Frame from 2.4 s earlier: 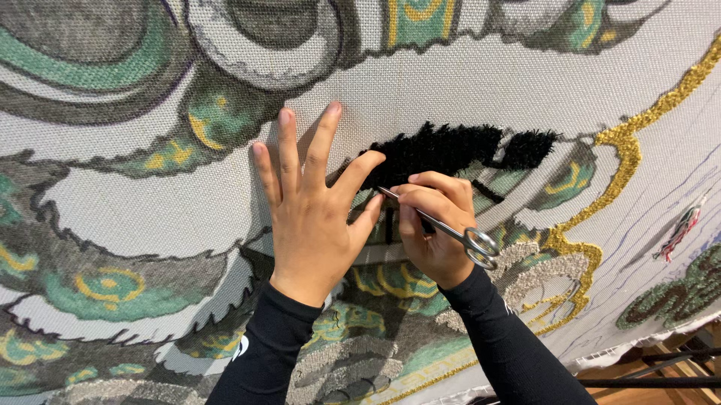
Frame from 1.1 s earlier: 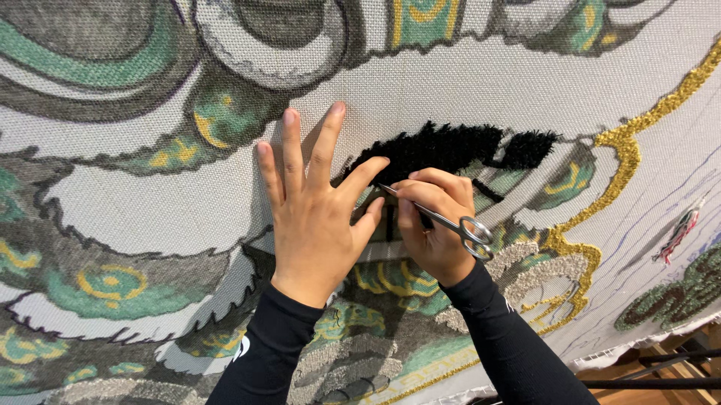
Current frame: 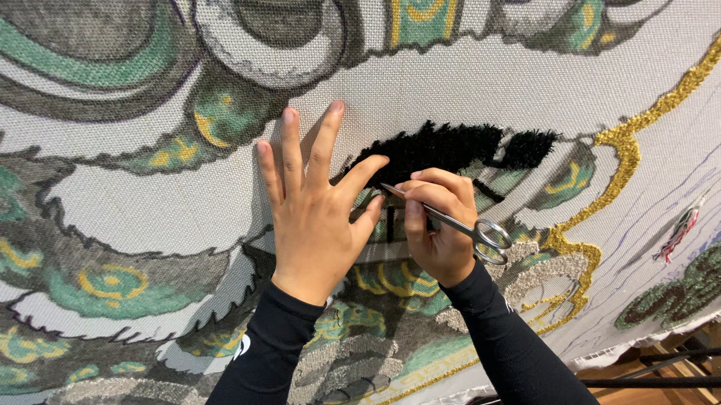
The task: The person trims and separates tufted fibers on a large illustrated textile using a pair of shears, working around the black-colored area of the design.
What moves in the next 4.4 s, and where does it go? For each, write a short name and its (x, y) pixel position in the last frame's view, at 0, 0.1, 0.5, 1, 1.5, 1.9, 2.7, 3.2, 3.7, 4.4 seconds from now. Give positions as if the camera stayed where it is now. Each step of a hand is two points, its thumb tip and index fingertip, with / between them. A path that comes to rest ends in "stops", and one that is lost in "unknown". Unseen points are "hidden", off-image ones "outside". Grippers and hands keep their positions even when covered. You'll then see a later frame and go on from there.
small silver scissors: (453, 223) (450, 219) (447, 221) (454, 223) (438, 218) (445, 222) (448, 223) (445, 224) (449, 224) (491, 236)
left hand: (380, 198)/(380, 164) (381, 199)/(381, 162) (380, 199)/(380, 162) (382, 200)/(380, 165) (380, 198)/(380, 163) (380, 198)/(380, 163) (383, 196)/(381, 164) (381, 196)/(379, 163) (383, 197)/(381, 163) (395, 208)/(381, 175)
right hand: (410, 194)/(411, 191) (409, 192)/(408, 188) (407, 193)/(404, 189) (411, 194)/(410, 190) (401, 194)/(398, 186) (409, 195)/(407, 192) (413, 197)/(410, 193) (408, 197)/(406, 193) (411, 196)/(409, 193) (451, 217)/(451, 208)

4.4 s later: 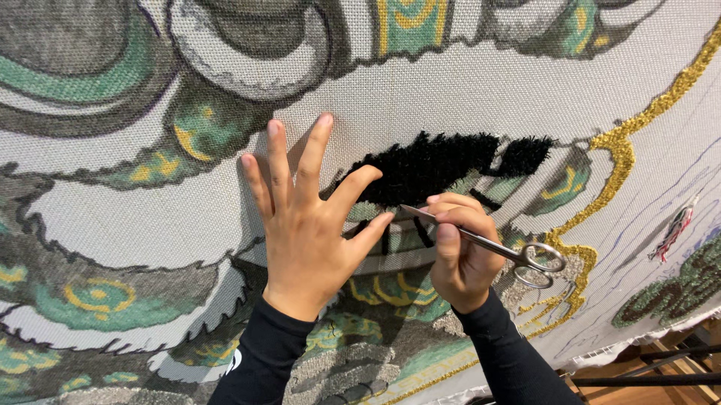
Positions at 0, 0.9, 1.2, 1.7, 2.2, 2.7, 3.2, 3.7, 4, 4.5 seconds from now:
small silver scissors: (487, 243) (507, 240) (506, 239) (504, 233) (488, 232) (488, 234) (509, 230) (502, 228) (484, 230) (473, 238)
left hand: (387, 215)/(372, 181) (391, 219)/(379, 223) (383, 214)/(378, 225) (392, 221)/(378, 227) (386, 210)/(381, 223) (396, 237)/(388, 242) (400, 223)/(380, 204) (394, 207)/(390, 175) (400, 235)/(380, 177) (400, 223)/(394, 179)
right hand: (445, 224)/(445, 214) (480, 225)/(475, 216) (480, 224)/(475, 215) (476, 219)/(469, 211) (456, 223)/(449, 213) (458, 224)/(449, 215) (477, 222)/(481, 209) (472, 222)/(477, 206) (451, 223)/(455, 208) (430, 219)/(437, 213)

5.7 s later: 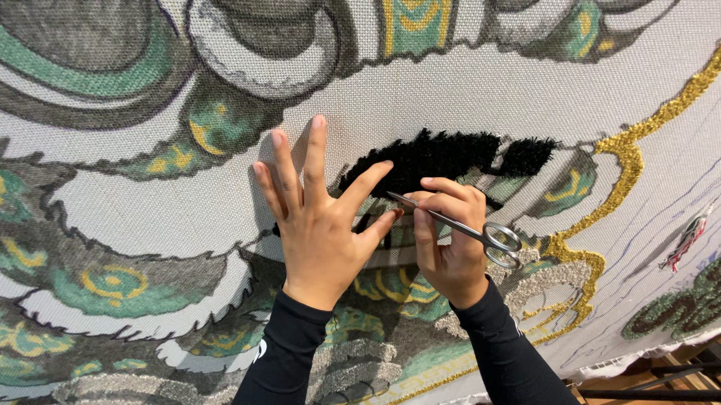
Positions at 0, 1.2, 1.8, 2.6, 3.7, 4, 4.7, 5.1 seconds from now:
small silver scissors: (461, 227) (463, 229) (454, 225) (438, 220) (454, 227) (454, 228) (460, 228) (451, 224)
right hand: (419, 206)/(423, 202) (425, 206)/(427, 202) (415, 204)/(419, 200) (401, 198)/(402, 192) (414, 205)/(420, 202) (416, 205)/(420, 202) (420, 205)/(426, 202) (415, 200)/(417, 197)

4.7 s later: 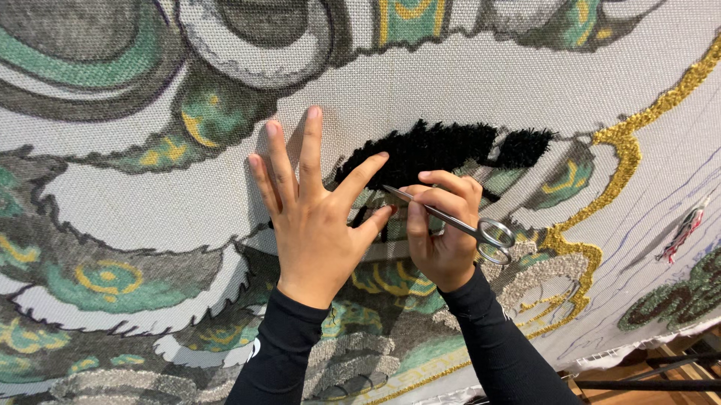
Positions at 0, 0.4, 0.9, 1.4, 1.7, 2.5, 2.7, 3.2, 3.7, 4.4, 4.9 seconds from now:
small silver scissors: (455, 222) (447, 218) (445, 216) (450, 217) (453, 217) (451, 221) (439, 215) (455, 223) (442, 222) (452, 218) (449, 217)
right hand: (415, 199)/(421, 196) (410, 194)/(412, 191) (407, 192)/(410, 190) (412, 196)/(412, 192) (415, 196)/(415, 191) (412, 197)/(417, 194) (402, 194)/(403, 187) (416, 202)/(421, 200) (406, 199)/(408, 194) (413, 195)/(419, 191) (408, 194)/(409, 191)

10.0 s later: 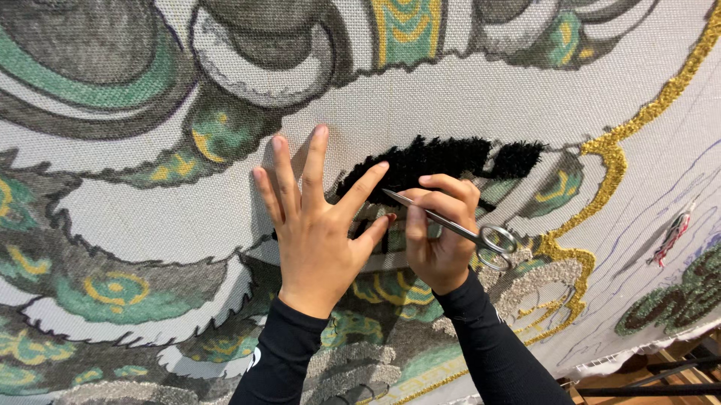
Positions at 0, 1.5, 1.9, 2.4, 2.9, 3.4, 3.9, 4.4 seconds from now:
small silver scissors: (455, 227) (476, 220) (458, 211) (443, 206) (455, 210) (442, 206) (447, 207) (452, 211)
left hand: (387, 219)/(383, 167) (415, 246)/(400, 193) (415, 231)/(397, 180) (414, 234)/(394, 186) (413, 232)/(394, 188) (411, 230)/(390, 191) (408, 231)/(395, 187) (402, 230)/(395, 185)
right hand: (415, 201)/(420, 200) (433, 200)/(439, 191) (420, 190)/(422, 187) (405, 183)/(406, 178) (414, 188)/(418, 185) (404, 185)/(405, 179) (409, 187)/(410, 183) (410, 187)/(409, 183)

